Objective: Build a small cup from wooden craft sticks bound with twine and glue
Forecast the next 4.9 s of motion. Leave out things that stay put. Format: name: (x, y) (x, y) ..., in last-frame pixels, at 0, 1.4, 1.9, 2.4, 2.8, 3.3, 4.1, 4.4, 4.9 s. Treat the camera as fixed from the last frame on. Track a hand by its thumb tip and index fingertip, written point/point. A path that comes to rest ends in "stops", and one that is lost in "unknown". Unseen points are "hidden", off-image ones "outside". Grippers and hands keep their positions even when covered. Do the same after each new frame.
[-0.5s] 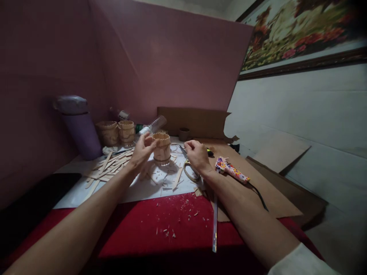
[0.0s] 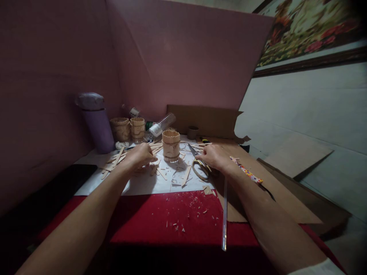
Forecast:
gold-handled scissors: (198, 162) (197, 134) (195, 133) (179, 151) stops
wooden craft stick piece: hidden (181, 142) (175, 162) (164, 138) (166, 142) (165, 146) (165, 151) stops
left hand: (158, 162)/(153, 162) (174, 141)/(171, 145) (185, 150)/(182, 157) (169, 134)/(162, 139) (169, 138)/(164, 142) (170, 137)/(164, 143) (170, 141)/(165, 146) (171, 141)/(165, 146) (174, 141)/(169, 148)
right hand: (196, 157)/(202, 159) (181, 141)/(189, 135) (181, 143)/(189, 135) (185, 150)/(176, 159) (179, 160)/(172, 162) (182, 158)/(171, 163) (173, 162)/(173, 168) (168, 166)/(175, 170) (177, 162)/(172, 162)

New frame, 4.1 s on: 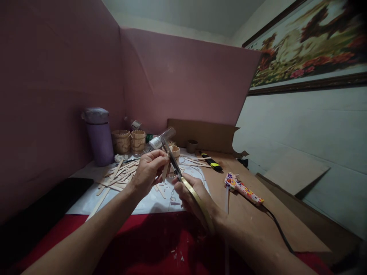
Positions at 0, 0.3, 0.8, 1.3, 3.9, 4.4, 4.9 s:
gold-handled scissors: (181, 176) (181, 177) (181, 176) (182, 176) (225, 152) (216, 154) (215, 154)
wooden craft stick piece: (166, 167) (166, 167) (168, 169) (170, 168) (206, 149) (196, 166) (194, 167)
left hand: (172, 158)/(166, 163) (172, 158)/(167, 162) (176, 158)/(170, 165) (176, 159)/(170, 165) (214, 146)/(207, 152) (201, 165)/(196, 174) (200, 167)/(193, 172)
right hand: (175, 181)/(173, 186) (170, 185)/(176, 188) (178, 181)/(173, 179) (173, 183)/(175, 185) (213, 154)/(214, 150) (199, 160)/(203, 152) (199, 160)/(203, 152)

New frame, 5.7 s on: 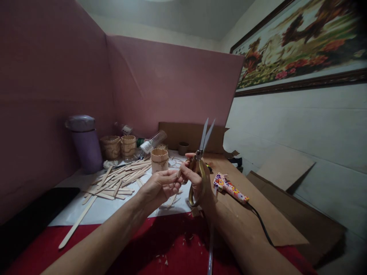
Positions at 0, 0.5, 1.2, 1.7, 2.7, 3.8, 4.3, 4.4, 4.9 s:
gold-handled scissors: (199, 157) (199, 158) (181, 167) (170, 176) (169, 179) (169, 180) (175, 172) (173, 173) (171, 176)
wooden craft stick piece: (179, 174) (178, 168) (162, 156) (156, 152) (156, 154) (158, 156) (161, 155) (160, 153) (157, 153)
left hand: (182, 176)/(182, 175) (180, 169)/(176, 170) (165, 156)/(161, 156) (160, 153)/(155, 155) (161, 154)/(156, 157) (163, 156)/(158, 162) (163, 157)/(159, 157) (163, 157)/(158, 155) (160, 154)/(157, 154)
right hand: (182, 165)/(186, 155) (182, 165)/(187, 157) (177, 168)/(170, 166) (169, 177)/(161, 183) (170, 180)/(161, 182) (158, 184)/(164, 190) (169, 173)/(170, 180) (168, 174)/(167, 181) (160, 182)/(162, 182)

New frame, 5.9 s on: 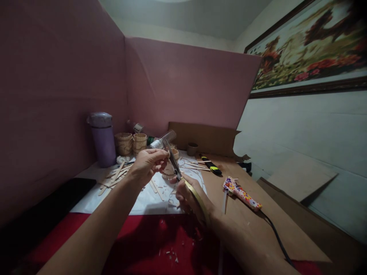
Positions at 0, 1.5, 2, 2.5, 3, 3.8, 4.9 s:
right hand: (180, 178)/(173, 185) (183, 176)/(173, 184) (182, 177)/(173, 185) (172, 180)/(175, 186) (184, 179)/(172, 183) (177, 181)/(174, 187) (187, 176)/(174, 179)

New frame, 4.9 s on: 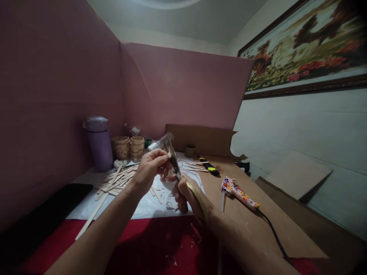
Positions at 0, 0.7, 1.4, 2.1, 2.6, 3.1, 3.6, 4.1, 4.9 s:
gold-handled scissors: (180, 178) (179, 178) (176, 180) (190, 172) (198, 167) (205, 164) (208, 162) (205, 163) (187, 175)
wooden craft stick piece: (170, 155) (169, 155) (169, 156) (169, 156) (180, 165) (185, 175) (184, 174) (185, 176) (156, 153)
left hand: (173, 155)/(168, 160) (173, 155)/(166, 160) (173, 156)/(167, 161) (174, 156)/(168, 161) (182, 164)/(176, 170) (188, 174)/(182, 181) (185, 173)/(185, 176) (190, 174)/(184, 182) (162, 152)/(156, 153)

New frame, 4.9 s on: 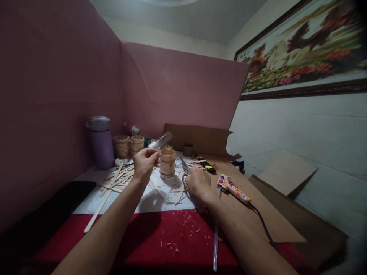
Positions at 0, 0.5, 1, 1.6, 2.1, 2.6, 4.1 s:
twine-bound craft stick cup: (167, 163) (163, 163) (173, 161) (186, 166) (187, 169) (186, 170) (186, 166)
gold-handled scissors: (187, 173) (202, 182) stops
wooden craft stick piece: (158, 152) (154, 154) (167, 155) (178, 166) (177, 167) (177, 167) (178, 163)
left hand: (164, 151)/(158, 152) (160, 153)/(155, 155) (170, 157)/(168, 156) (181, 168)/(177, 167) (180, 168)/(175, 167) (179, 167)/(176, 166) (181, 162)/(180, 158)
right hand: (189, 178)/(188, 177) (164, 175)/(171, 154) (168, 165)/(177, 157) (171, 172)/(179, 162) (169, 172)/(177, 163) (171, 173)/(176, 163) (179, 162)/(178, 156)

